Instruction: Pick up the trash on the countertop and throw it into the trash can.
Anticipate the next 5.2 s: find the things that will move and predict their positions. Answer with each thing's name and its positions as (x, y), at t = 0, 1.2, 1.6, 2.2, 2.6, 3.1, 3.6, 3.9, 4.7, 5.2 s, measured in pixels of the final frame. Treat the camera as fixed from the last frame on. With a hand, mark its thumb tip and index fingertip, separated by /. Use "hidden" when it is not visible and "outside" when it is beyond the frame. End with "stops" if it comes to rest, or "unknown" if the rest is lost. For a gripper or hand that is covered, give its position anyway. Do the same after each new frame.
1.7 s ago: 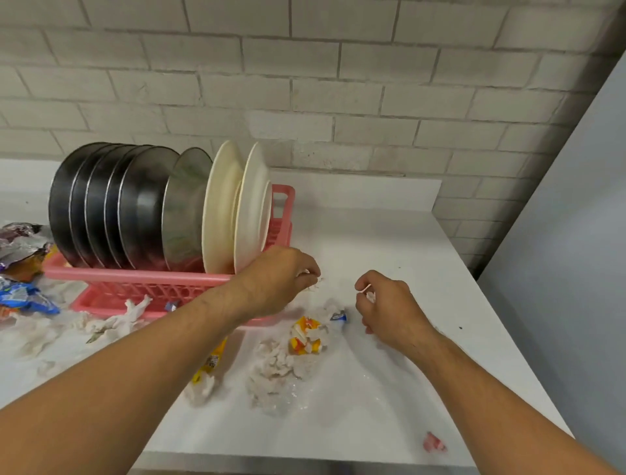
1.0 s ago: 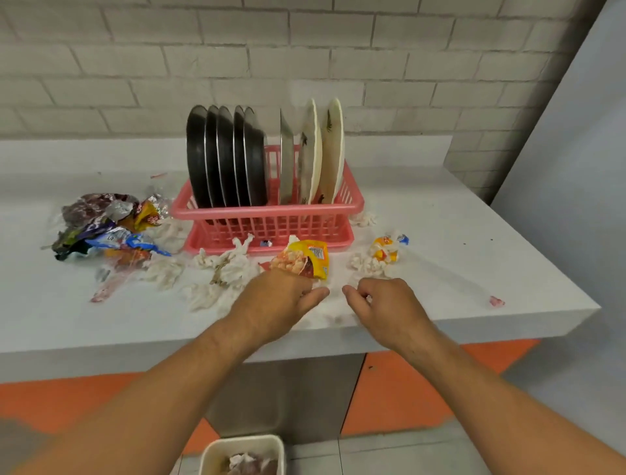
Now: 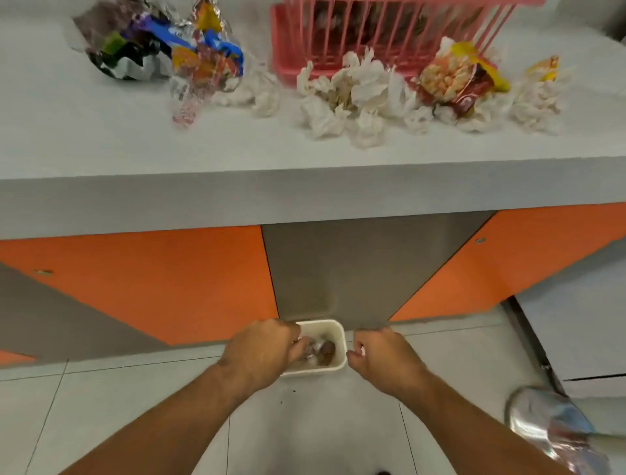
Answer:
crumpled white tissue wad: (360, 350) (320, 358) stops
small white tissue scrap: (494, 52) (494, 52) (494, 52) (494, 52) (494, 52) (494, 52) (494, 52) (494, 52) (540, 47) (524, 82)
left hand: (310, 335)/(292, 343) (306, 344)/(304, 335) (374, 299)/(366, 290) outside/(615, 85) outside/(611, 0) outside (513, 47)/(502, 41) (506, 45)/(496, 45) outside outside/(569, 14)
right hand: (349, 348)/(363, 354) (320, 350)/(321, 346) (391, 302)/(390, 293) outside outside (622, 42)/(608, 34) (604, 55)/(582, 53) (584, 55)/(560, 46) (601, 15)/(568, 12) (558, 60)/(552, 65)

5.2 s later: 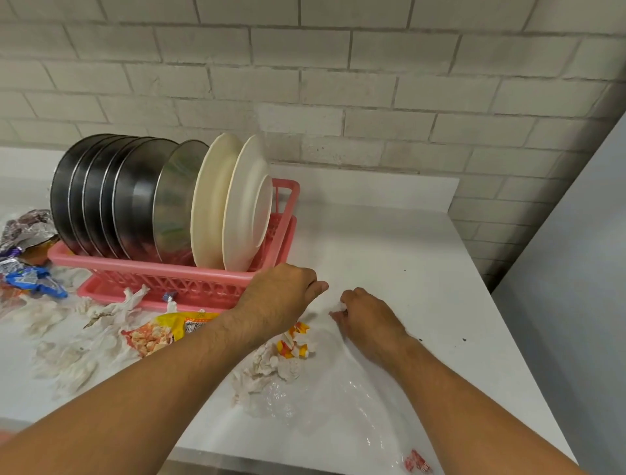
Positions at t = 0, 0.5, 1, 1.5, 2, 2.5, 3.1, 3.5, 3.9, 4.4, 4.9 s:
small yellow and orange wrapper: (292, 341) (304, 330) (311, 318) (228, 301) (69, 380) outside outside outside outside outside hidden
small white tissue scrap: (338, 308) (353, 304) hidden hidden hidden hidden hidden hidden hidden hidden hidden
left hand: (326, 276)/(307, 286) (323, 338)/(293, 317) (322, 319)/(303, 305) (247, 303)/(228, 310) (102, 375)/(111, 380) outside outside outside outside outside outside
right hand: (336, 308)/(345, 305) (358, 312)/(356, 304) (383, 308)/(373, 319) (300, 285)/(317, 327) (164, 368)/(164, 390) outside outside outside outside outside outside

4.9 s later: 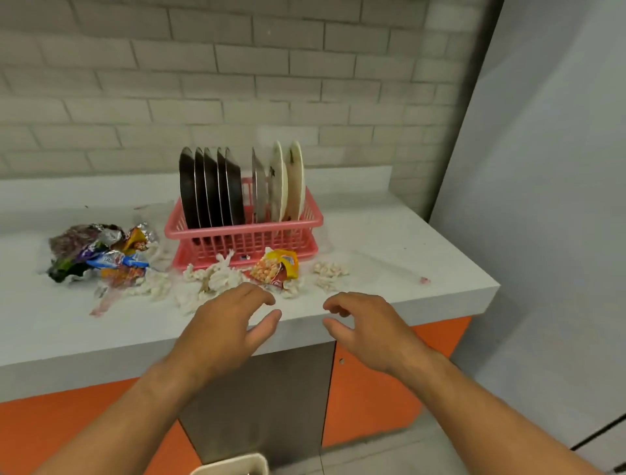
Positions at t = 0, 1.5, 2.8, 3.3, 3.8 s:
clear plastic wrapper with red print: (396, 267) (376, 238) (388, 244) hidden hidden
crumpled stained white tissue: (331, 270) (346, 264) hidden (342, 256) (338, 273)
left hand: (279, 311)/(275, 303) (347, 263)/(345, 255) (348, 253)/(353, 247) (334, 222)/(347, 222) (344, 256)/(326, 257)
right hand: (325, 317)/(321, 304) (394, 243)/(385, 240) (376, 251)/(379, 240) (384, 237)/(378, 238) (384, 250)/(376, 243)

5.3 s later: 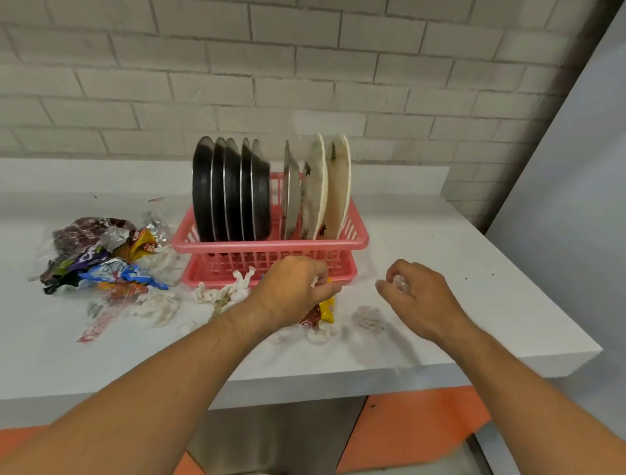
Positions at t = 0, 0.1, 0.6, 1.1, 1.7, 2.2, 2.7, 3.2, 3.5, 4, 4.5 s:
clear plastic wrapper with red print: (400, 284) (402, 296) (374, 408) hidden hidden outside outside stops
crumpled stained white tissue: (317, 281) (304, 291) (252, 421) hidden hidden hidden hidden outside stops
yellow and red snack bag: (319, 312) (319, 312) (319, 312) (319, 312) (319, 312) (319, 312) (319, 312) (319, 312) (319, 312) (319, 312) (325, 299)
left hand: (341, 282)/(319, 290) (332, 291)/(310, 301) (288, 394)/(254, 421) outside outside outside outside (249, 468)/(259, 419) (303, 427)/(307, 385) (344, 313)/(349, 299) (332, 290)/(331, 281)
right hand: (382, 278)/(389, 289) (375, 282)/(395, 311) (357, 388)/(361, 419) outside outside outside outside (321, 469)/(324, 424) (384, 416)/(380, 390) (383, 333)/(386, 310) (360, 315)/(368, 320)

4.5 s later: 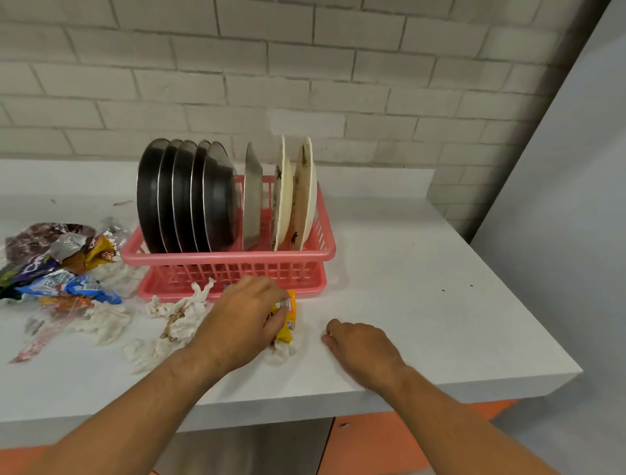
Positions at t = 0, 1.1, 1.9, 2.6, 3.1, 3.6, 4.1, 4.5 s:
yellow and red snack bag: (284, 315) (305, 288) (296, 302) (307, 341) (216, 361) outside outside outside
small white tissue ball: (281, 352) (306, 335) (337, 328) (341, 313) (308, 360) outside outside outside
left hand: (287, 308)/(288, 297) (322, 312)/(305, 282) (300, 302)/(316, 277) (334, 338)/(315, 339) (247, 342)/(217, 375) outside outside outside
right hand: (324, 332)/(334, 337) (308, 341)/(315, 330) (329, 327)/(335, 304) (332, 313)/(330, 313) (294, 339)/(304, 382) outside outside outside

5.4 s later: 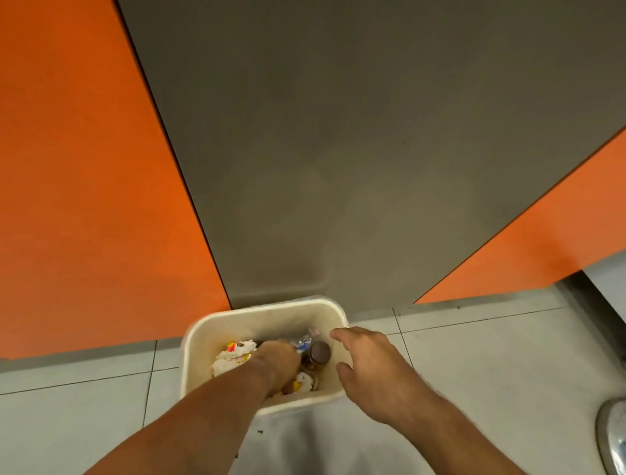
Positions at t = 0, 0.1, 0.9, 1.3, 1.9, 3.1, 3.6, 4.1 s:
yellow and red snack bag: hidden hidden (288, 377) (299, 370) (299, 370) hidden hidden hidden
left hand: (288, 374)/(285, 366) (287, 369)/(284, 360) (287, 372)/(281, 384) (281, 335)/(285, 335) unknown
right hand: (342, 354)/(321, 322) (338, 352)/(321, 319) (315, 350)/(301, 342) (311, 327)/(303, 304) unknown

